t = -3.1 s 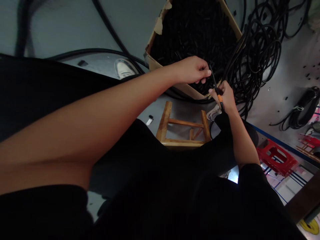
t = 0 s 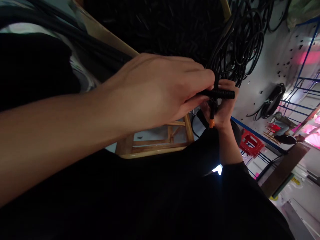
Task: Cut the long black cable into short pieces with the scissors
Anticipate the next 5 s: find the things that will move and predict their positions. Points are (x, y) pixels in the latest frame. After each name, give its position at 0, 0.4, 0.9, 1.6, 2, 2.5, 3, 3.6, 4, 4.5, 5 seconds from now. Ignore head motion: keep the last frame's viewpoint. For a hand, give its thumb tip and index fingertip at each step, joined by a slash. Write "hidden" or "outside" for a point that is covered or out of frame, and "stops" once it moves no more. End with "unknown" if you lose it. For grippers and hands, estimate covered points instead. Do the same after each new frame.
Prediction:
black scissors with orange trim: (213, 107) (213, 107) (214, 106) (198, 92) (199, 98) (201, 91) (193, 87) (193, 90) (191, 89) (194, 86) (189, 88)
long black ribbed cable: (207, 93) (208, 96) (202, 89) (186, 74) (186, 88) (174, 70) (170, 70) (174, 76) (173, 76) (191, 82) (179, 81)
left hand: (202, 96)/(199, 96) (204, 95)/(201, 97) (206, 93)/(205, 86) (200, 81)/(196, 82) (207, 91)/(187, 94) (193, 61)/(181, 64) (191, 59)/(178, 56) (193, 64)/(179, 61) (194, 66)/(177, 60) (215, 83)/(200, 83) (195, 82)/(180, 75)
right hand: (195, 105)/(215, 87) (199, 106)/(214, 87) (196, 101)/(208, 93) (187, 87)/(202, 81) (192, 97)/(202, 91) (197, 96)/(200, 88) (193, 93)/(196, 83) (192, 94)/(194, 83) (187, 93)/(192, 83) (191, 90)/(196, 84) (185, 90)/(192, 82)

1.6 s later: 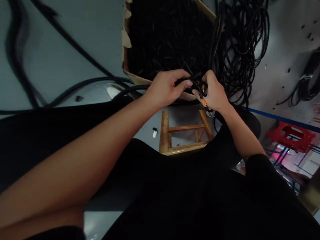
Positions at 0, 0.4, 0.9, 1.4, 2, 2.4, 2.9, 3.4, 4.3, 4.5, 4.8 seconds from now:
black scissors with orange trim: (199, 93) (201, 98) (203, 91) (194, 90) (194, 92) (193, 92) (195, 89) (191, 92) (196, 97) (194, 95) (197, 93)
long black ribbed cable: (181, 81) (180, 91) (173, 82) (172, 84) (176, 86) (175, 87) (184, 86) (180, 89) (171, 92) (174, 94) (171, 82)
left hand: (193, 82)/(193, 85) (195, 88)/(187, 97) (183, 69)/(178, 75) (184, 68)/(174, 71) (185, 71)/(176, 74) (187, 72)/(175, 74) (205, 79)/(194, 84) (192, 85)/(181, 84) (185, 81)/(177, 92) (187, 84)/(180, 94) (177, 68)/(172, 75)
right hand: (188, 91)/(200, 82) (194, 98)/(203, 91) (201, 97)/(202, 88) (195, 94)/(196, 85) (194, 96)/(194, 86) (191, 96)/(192, 87) (193, 92)/(196, 86) (188, 95)/(193, 86) (195, 103)/(196, 96) (191, 98)/(196, 96) (198, 98)/(200, 92)

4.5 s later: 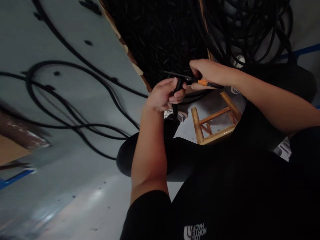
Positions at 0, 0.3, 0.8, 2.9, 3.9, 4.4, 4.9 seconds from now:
long black ribbed cable: (177, 90) (169, 80) (176, 83) (177, 83) (166, 87) (177, 84) (178, 84)
left hand: (181, 72)/(181, 87) (163, 62)/(166, 72) (168, 63)/(171, 71) (169, 62)/(172, 72) (163, 68)/(170, 78) (170, 66)/(169, 73) (173, 68)/(171, 73)
right hand: (194, 85)/(196, 80) (201, 80)/(199, 73) (198, 84)/(189, 75) (195, 86)/(192, 79) (199, 82)/(197, 75) (197, 82)/(191, 74) unknown

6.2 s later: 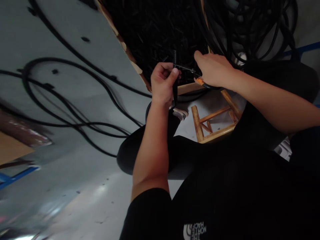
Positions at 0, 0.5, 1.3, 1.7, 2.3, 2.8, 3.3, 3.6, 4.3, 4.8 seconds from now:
black scissors with orange trim: (194, 73) (194, 77) (204, 71) (194, 78) (195, 74) (194, 78) (201, 79) (197, 80) (196, 77) (193, 79)
long black ribbed cable: (175, 81) (179, 85) (168, 80) (180, 81) (182, 82) (175, 82) (179, 87) (180, 90) (179, 89) (177, 83)
left hand: (177, 68)/(172, 69) (182, 69)/(180, 76) (164, 61)/(167, 71) (174, 67)/(172, 66) (185, 67)/(182, 74) (180, 69)/(180, 80) (187, 76)/(185, 85) (190, 78)/(184, 82) (182, 72)/(175, 76) (173, 63)/(170, 68)
right hand: (199, 77)/(195, 67) (195, 83)/(194, 73) (208, 75)/(205, 70) (198, 82)/(191, 75) (194, 81)/(193, 73) (198, 83)/(194, 76) (202, 84)/(199, 79) (201, 83)/(197, 76) (204, 76)/(200, 71) (197, 82)/(190, 73)

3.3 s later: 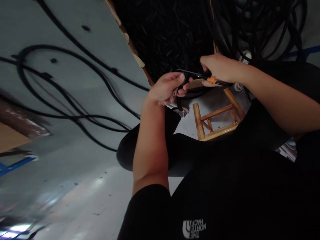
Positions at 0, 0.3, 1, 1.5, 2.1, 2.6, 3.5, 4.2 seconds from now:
black scissors with orange trim: (205, 76) (201, 77) (200, 74) (196, 76) (198, 70) (197, 72) (199, 74) (197, 76)
left hand: (191, 73)/(189, 82) (194, 74)/(187, 78) (186, 68)/(178, 71) (177, 58)/(174, 63) (183, 61)/(176, 66) (184, 61)/(186, 74) (195, 71)/(188, 76) (177, 57)/(174, 64)
right hand: (205, 81)/(203, 76) (205, 80)/(201, 73) (208, 73)/(203, 68) (200, 79)/(194, 69) (200, 74)/(197, 69) (196, 76)/(199, 71) (203, 77)/(201, 72) (200, 79)/(196, 71)

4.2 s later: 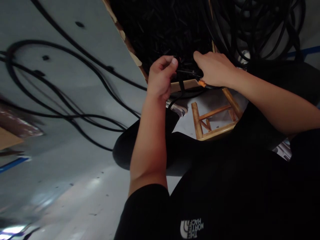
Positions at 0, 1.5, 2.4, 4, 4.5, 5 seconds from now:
black scissors with orange trim: (196, 76) (204, 71) (197, 73) (195, 72) (193, 72) (200, 80)
long black ribbed cable: (181, 79) (173, 76) (183, 82) (181, 75) (180, 82) (176, 89)
left hand: (176, 56)/(172, 63) (176, 62)/(174, 67) (189, 65)/(184, 71) (173, 54)/(176, 63) (189, 65)/(180, 71) (193, 75)/(180, 81)
right hand: (199, 78)/(195, 71) (209, 78)/(209, 68) (196, 78)/(198, 68) (201, 78)/(199, 71) (189, 79)/(193, 70) (202, 85)/(200, 77)

